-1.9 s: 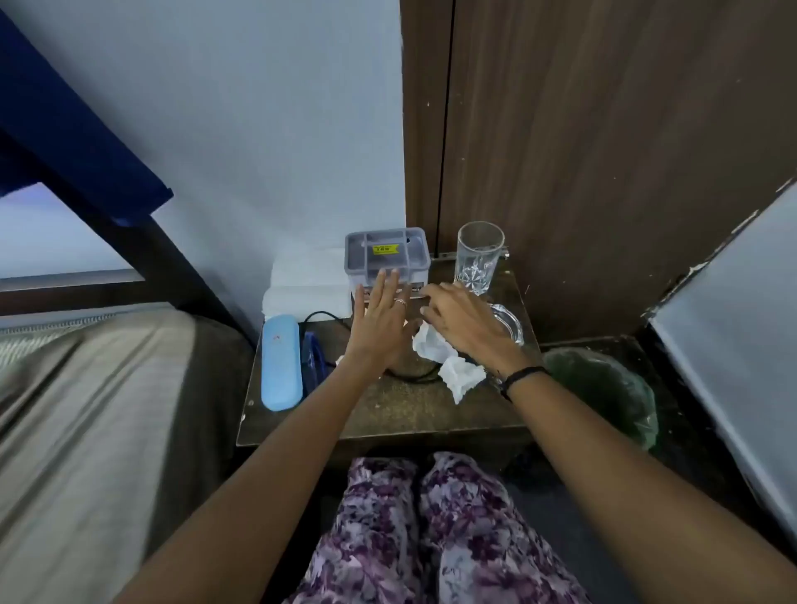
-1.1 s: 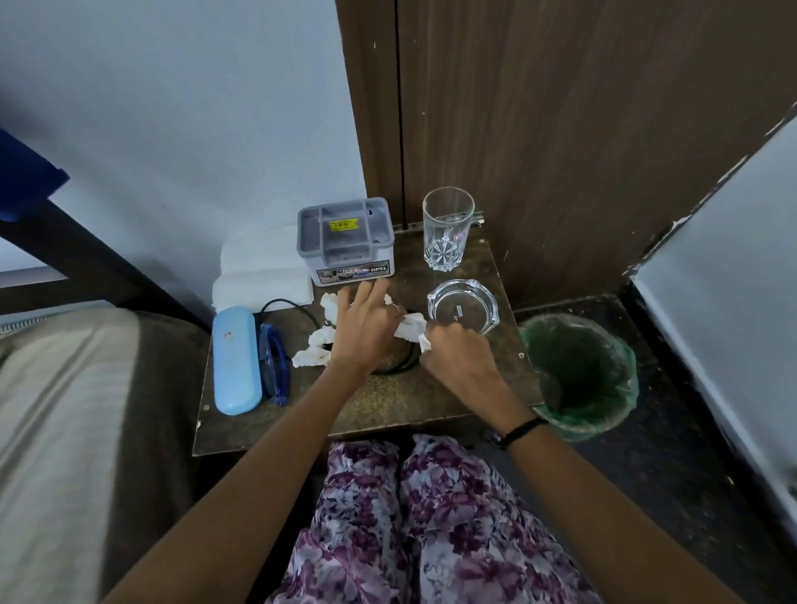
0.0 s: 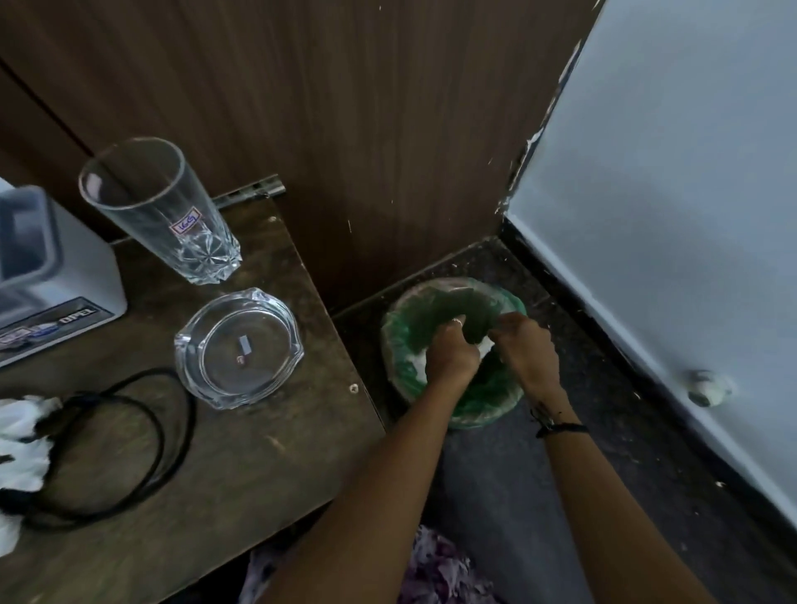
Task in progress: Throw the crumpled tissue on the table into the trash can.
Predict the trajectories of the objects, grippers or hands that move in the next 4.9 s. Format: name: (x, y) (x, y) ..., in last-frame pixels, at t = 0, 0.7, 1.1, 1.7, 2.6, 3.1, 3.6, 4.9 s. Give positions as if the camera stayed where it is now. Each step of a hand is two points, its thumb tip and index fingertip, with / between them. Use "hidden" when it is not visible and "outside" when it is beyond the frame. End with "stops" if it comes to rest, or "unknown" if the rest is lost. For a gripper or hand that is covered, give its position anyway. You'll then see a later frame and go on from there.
crumpled white tissue: (22, 416) (22, 416) (47, 403) (85, 301) hidden hidden hidden hidden
crumpled white tissue: (22, 463) (22, 463) (37, 453) (51, 343) hidden hidden hidden hidden
crumpled white tissue: (7, 533) (7, 533) (7, 533) (7, 533) (7, 533) (7, 533) outside (417, 371)
left hand: (468, 346)/(462, 316) (226, 410)/(247, 384) outside outside (461, 322)/(460, 318) (368, 346)/(381, 337) outside (386, 381)/(388, 371)
right hand: (491, 332)/(492, 325) (258, 379)/(240, 382) outside outside/(61, 392) (504, 318)/(499, 317) (389, 323)/(373, 322) outside (411, 385)/(423, 373)

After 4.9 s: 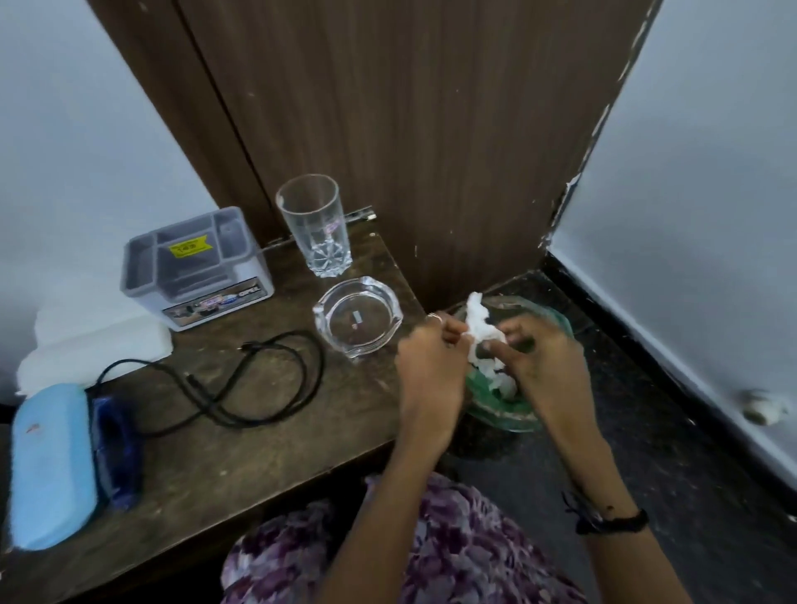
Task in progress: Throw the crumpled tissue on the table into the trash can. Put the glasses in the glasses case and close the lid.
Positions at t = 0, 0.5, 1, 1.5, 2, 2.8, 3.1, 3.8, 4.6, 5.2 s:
crumpled white tissue: (484, 341) (532, 339) (499, 382) (499, 382) hidden hidden hidden hidden hidden hidden
light blue glasses case: (54, 465) (54, 465) (54, 465) (54, 465) (54, 465) (58, 450) (49, 450) (240, 381) (285, 424) (293, 427)
left hand: (467, 335)/(468, 330) (522, 342)/(516, 327) (493, 337)/(501, 325) (330, 368)/(339, 348) (225, 429)/(228, 404) (80, 474)/(18, 471) (68, 493)/outside (268, 429)/(159, 393) (267, 475)/(212, 419) (279, 469)/(233, 417)
right hand: (484, 341)/(493, 333) (536, 344)/(548, 332) (515, 336)/(498, 328) (343, 352)/(324, 343) (225, 422)/(204, 396) (66, 470)/(66, 450) (86, 453)/(83, 439) (234, 390)/(254, 371) (272, 401)/(254, 410) (302, 459)/(277, 399)

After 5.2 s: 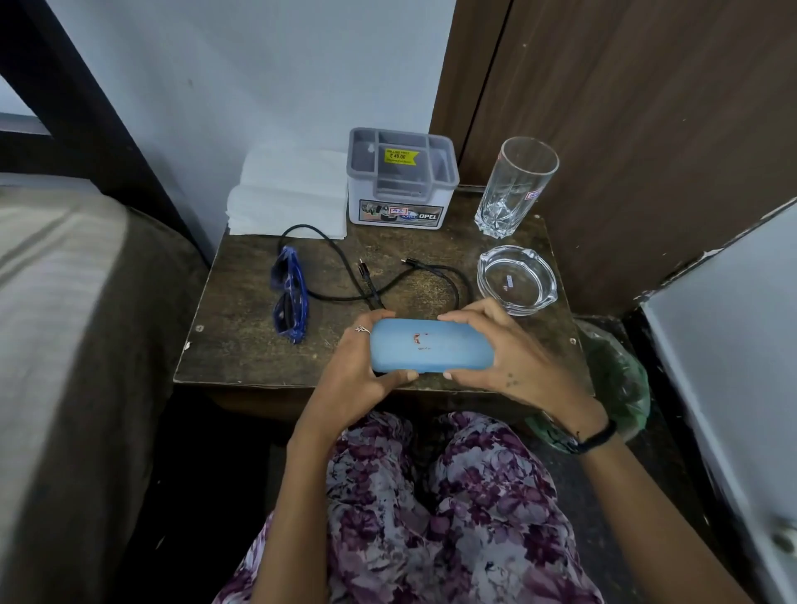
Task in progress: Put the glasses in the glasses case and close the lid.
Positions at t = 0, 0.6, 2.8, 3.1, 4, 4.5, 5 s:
light blue glasses case: (431, 345) (429, 344) (453, 328) (437, 331) stops
blue-framed sunglasses: (290, 294) (290, 294) (280, 278) (354, 237) (443, 347) stops
left hand: (416, 372)/(396, 313) (412, 371)/(391, 307) (379, 374)/(375, 363) (416, 379)/(393, 308) (414, 378)/(388, 312) (415, 374)/(382, 325) (416, 373)/(395, 312)
right hand: (443, 372)/(438, 316) (442, 376)/(447, 323) (281, 275)/(300, 295) (374, 243)/(370, 244) (456, 324)/(450, 336) (463, 336)/(459, 332) (482, 316)/(482, 279)

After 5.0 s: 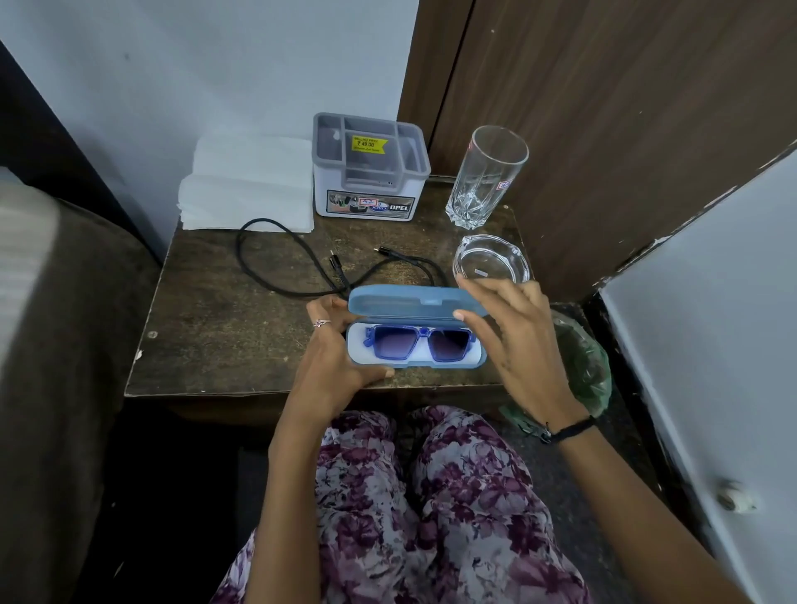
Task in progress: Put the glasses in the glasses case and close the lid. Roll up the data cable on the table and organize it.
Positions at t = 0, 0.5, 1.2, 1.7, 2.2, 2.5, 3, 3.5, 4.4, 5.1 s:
light blue glasses case: (416, 326) (415, 334) (414, 335) (416, 337) (415, 339) (355, 331) (228, 298) (208, 279) (210, 286) (210, 286)
black data cable: (339, 268) (339, 268) (339, 268) (339, 268) (339, 268) (339, 268) (339, 268) (339, 268) (339, 268) (394, 323)
left hand: (394, 370)/(370, 308) (391, 372)/(348, 289) (396, 372)/(353, 285) (396, 344)/(379, 308) (402, 366)/(378, 311) (332, 344)/(299, 287) (214, 314)/(202, 289) (224, 307)/(184, 273) (353, 313)/(372, 289) (389, 327)/(389, 317)
right hand: (460, 309)/(459, 271) (446, 353)/(447, 314) (451, 351)/(444, 318) (425, 366)/(447, 312) (443, 364)/(446, 303) (383, 372)/(402, 309) (217, 345)/(259, 315) (234, 346)/(231, 304) (389, 313)/(395, 300) (421, 329)/(420, 321)

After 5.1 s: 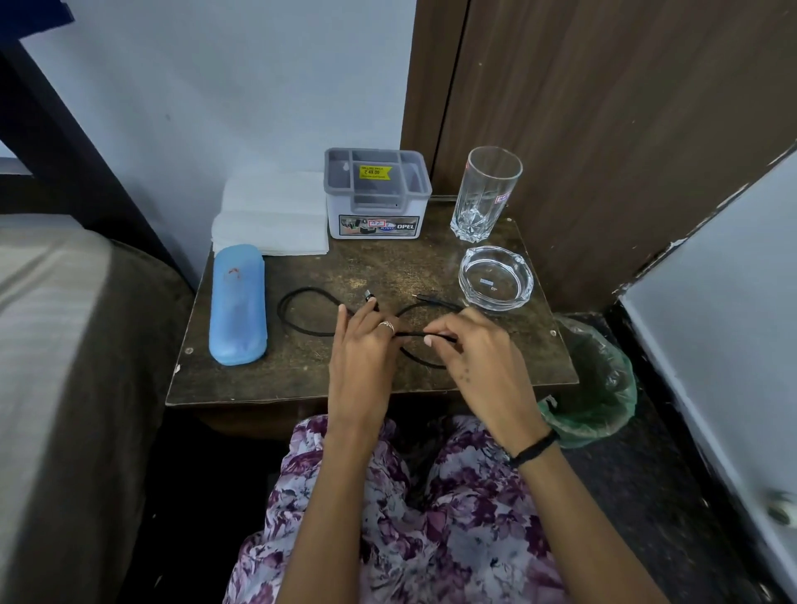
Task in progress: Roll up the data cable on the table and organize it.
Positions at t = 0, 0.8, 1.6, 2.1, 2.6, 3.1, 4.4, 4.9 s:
black data cable: (401, 329) (405, 282) (389, 247) (410, 236) (384, 243) (415, 256) (389, 243) (419, 256)
left hand: (399, 335)/(399, 325) (455, 306)/(468, 308) (395, 201)/(397, 173) (389, 231)/(410, 230) (380, 217)/(401, 187) (406, 237)/(418, 271) (392, 220)/(400, 190) (431, 269)/(424, 284)
right hand: (427, 334)/(427, 327) (461, 249)/(473, 241) (399, 258)/(380, 272) (412, 234)/(414, 230) (406, 262)/(387, 281) (422, 251)/(422, 248) (414, 266)/(396, 295) (451, 206)/(449, 239)

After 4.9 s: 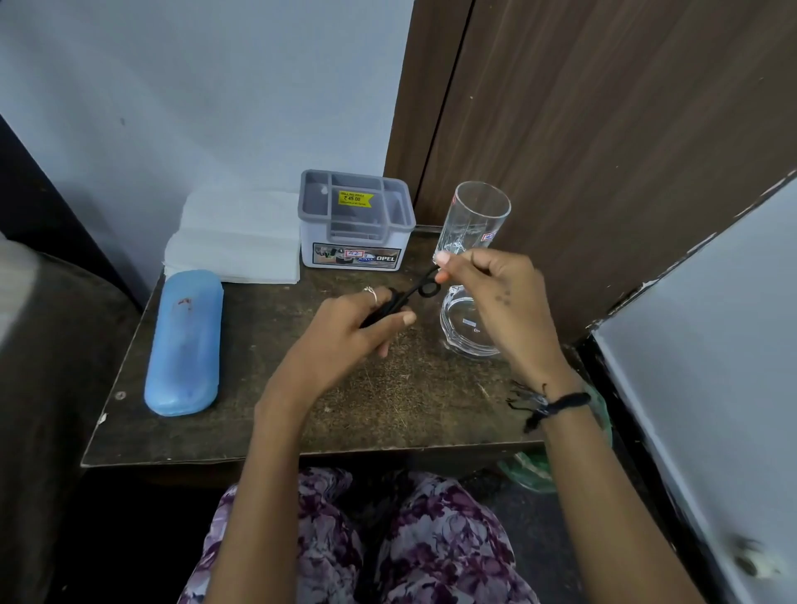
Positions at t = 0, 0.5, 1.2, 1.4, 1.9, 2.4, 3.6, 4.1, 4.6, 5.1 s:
black data cable: (401, 301) (375, 313) (332, 277) (333, 275) (410, 305) (384, 283) (403, 302) (393, 301) (387, 302) (390, 310)
left hand: (414, 315)/(405, 331) (367, 265)/(389, 326) (299, 245)/(338, 248) (332, 258)/(346, 235) (404, 265)/(441, 307) (402, 285)/(419, 280) (392, 260)/(413, 285) (391, 261)/(402, 300) (391, 260)/(390, 294) (391, 254)/(375, 306)
right hand: (440, 249)/(435, 283) (401, 276)/(397, 304) (423, 296)/(414, 322) (379, 329)/(388, 351) (433, 251)/(423, 256) (394, 329)/(400, 333) (426, 274)/(413, 264) (422, 269)/(414, 265) (418, 278)/(407, 273) (419, 276)/(412, 271)

